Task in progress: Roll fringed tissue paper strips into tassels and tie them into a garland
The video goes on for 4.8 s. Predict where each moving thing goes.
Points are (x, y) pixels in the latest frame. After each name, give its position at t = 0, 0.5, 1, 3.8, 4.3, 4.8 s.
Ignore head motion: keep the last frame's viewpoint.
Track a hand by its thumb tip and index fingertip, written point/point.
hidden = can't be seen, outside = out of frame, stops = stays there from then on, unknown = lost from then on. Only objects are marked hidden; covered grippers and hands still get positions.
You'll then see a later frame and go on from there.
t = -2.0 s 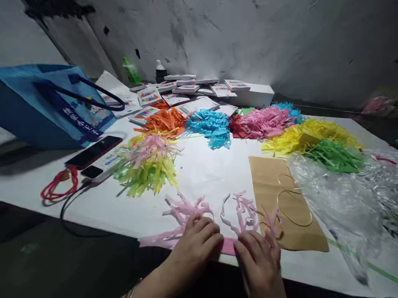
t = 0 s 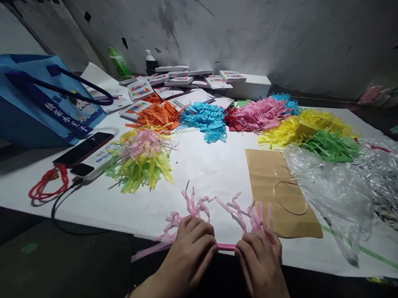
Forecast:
pink fringed tissue strip: (226, 247) (223, 245) (251, 274) hidden outside outside
left hand: (212, 243)/(216, 251) (213, 240)/(218, 248) outside (367, 197)/(349, 195) outside/(330, 281) outside
right hand: (241, 247)/(235, 247) (235, 252)/(227, 246) outside unknown

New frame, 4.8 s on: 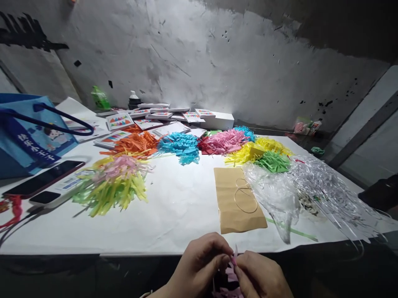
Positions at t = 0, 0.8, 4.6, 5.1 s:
left hand: (230, 254)/(231, 260) (222, 270)/(228, 279) (211, 151)/(208, 151) unknown
right hand: (235, 269)/(234, 282) (237, 276)/(233, 291) unknown

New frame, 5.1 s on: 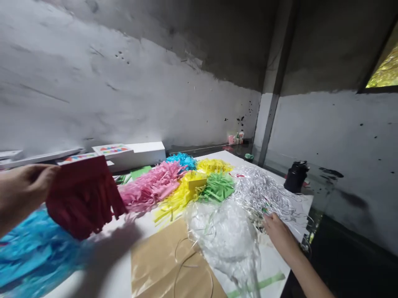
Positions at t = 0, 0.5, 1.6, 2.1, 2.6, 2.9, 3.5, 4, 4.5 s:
stack of red fringed tissue: (74, 245) outside outside outside outside outside outside outside outside
right hand: (263, 223)/(261, 220) (253, 230)/(249, 224) outside (244, 211)/(246, 209) (240, 245)/(236, 238) unknown

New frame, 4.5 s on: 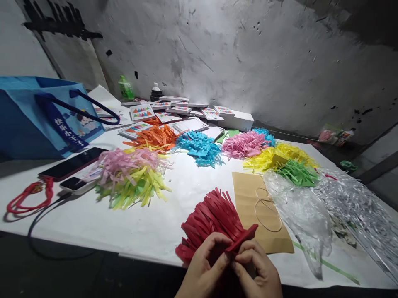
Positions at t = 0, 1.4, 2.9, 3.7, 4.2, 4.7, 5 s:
stack of red fringed tissue: (215, 227) (215, 148) (230, 147) stops
red fringed tissue strip: hidden hidden (253, 250) (221, 239) (224, 239) (224, 236) (224, 234)
left hand: (230, 251)/(231, 248) (215, 120)/(216, 122) (262, 272)/(251, 268) (208, 267)/(215, 251) (211, 256)/(215, 262) (203, 227)/(209, 232) (205, 218)/(210, 224)

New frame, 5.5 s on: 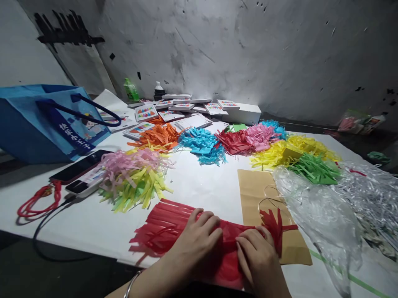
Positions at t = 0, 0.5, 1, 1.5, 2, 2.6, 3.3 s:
red fringed tissue strip: (229, 240) (225, 241) (224, 237) (222, 239) (225, 240) (222, 241) (226, 248)
left hand: (218, 234)/(219, 234) (212, 241)/(210, 246) (210, 227)/(207, 232) (219, 239)/(216, 246) (209, 235)/(209, 240) (220, 243)/(217, 249) (213, 238)/(211, 243)
right hand: (240, 242)/(232, 241) (244, 251)/(235, 246) (240, 232)/(235, 236) (234, 246)/(227, 252) (244, 240)/(240, 246) (228, 250)/(222, 253) (240, 250)/(240, 255)

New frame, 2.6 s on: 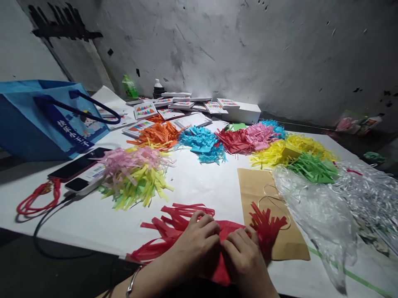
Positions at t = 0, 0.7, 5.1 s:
red fringed tissue strip: (223, 238) (227, 245) outside
left hand: (221, 240)/(218, 246) (214, 235)/(212, 240) outside
right hand: (229, 246)/(223, 250) (240, 247)/(241, 252) unknown

